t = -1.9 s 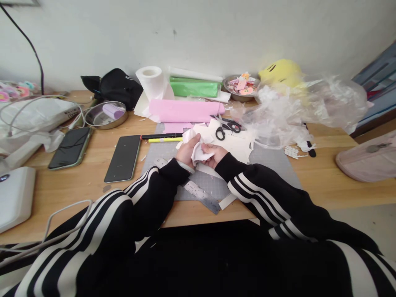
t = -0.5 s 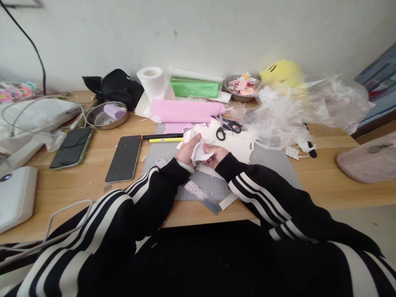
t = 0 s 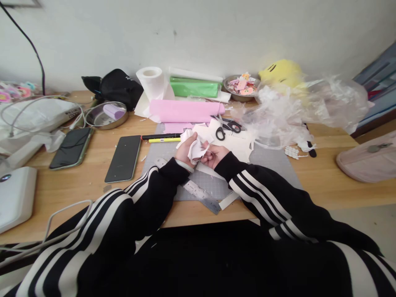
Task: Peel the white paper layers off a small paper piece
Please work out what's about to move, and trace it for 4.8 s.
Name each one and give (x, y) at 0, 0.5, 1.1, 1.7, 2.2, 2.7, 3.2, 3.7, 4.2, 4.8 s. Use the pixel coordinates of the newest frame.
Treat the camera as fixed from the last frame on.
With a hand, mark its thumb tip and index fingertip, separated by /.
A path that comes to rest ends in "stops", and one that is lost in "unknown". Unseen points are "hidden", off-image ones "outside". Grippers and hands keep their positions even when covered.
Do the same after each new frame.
small white layered paper piece: (197, 149) (197, 149) (197, 150) (198, 149) (196, 147) (191, 143) (199, 146) (203, 139) (203, 139) (208, 143)
left hand: (197, 134)/(210, 142) (198, 135)/(213, 141) (198, 135)/(210, 142) (199, 134)/(210, 134) (196, 132)/(203, 135) (177, 129)/(195, 132) (195, 130)/(207, 136) (198, 145)/(201, 144) (201, 144)/(200, 136) (203, 147)/(206, 143)
right hand: (201, 142)/(206, 148) (201, 141)/(206, 148) (203, 142)/(206, 147) (217, 126)/(222, 132) (220, 128)/(219, 125) (228, 117)/(234, 129) (204, 151)/(211, 140) (206, 144)/(210, 139) (205, 148)/(208, 139) (204, 151)/(207, 138)

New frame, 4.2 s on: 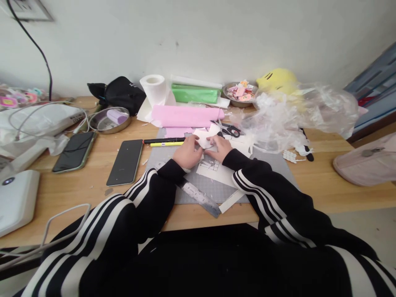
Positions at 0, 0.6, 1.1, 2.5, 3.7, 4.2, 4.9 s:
left hand: (201, 148)/(201, 140) (203, 151)/(206, 147) (206, 148)/(205, 149) (214, 157)/(212, 145) (215, 154)/(212, 143) (214, 154)/(209, 147) (210, 154)/(210, 149)
right hand: (206, 152)/(208, 143) (204, 155)/(207, 142) (208, 149)/(212, 144) (204, 149)/(214, 143) (209, 139)/(208, 142) (207, 143)/(210, 143) (205, 148)/(203, 150)

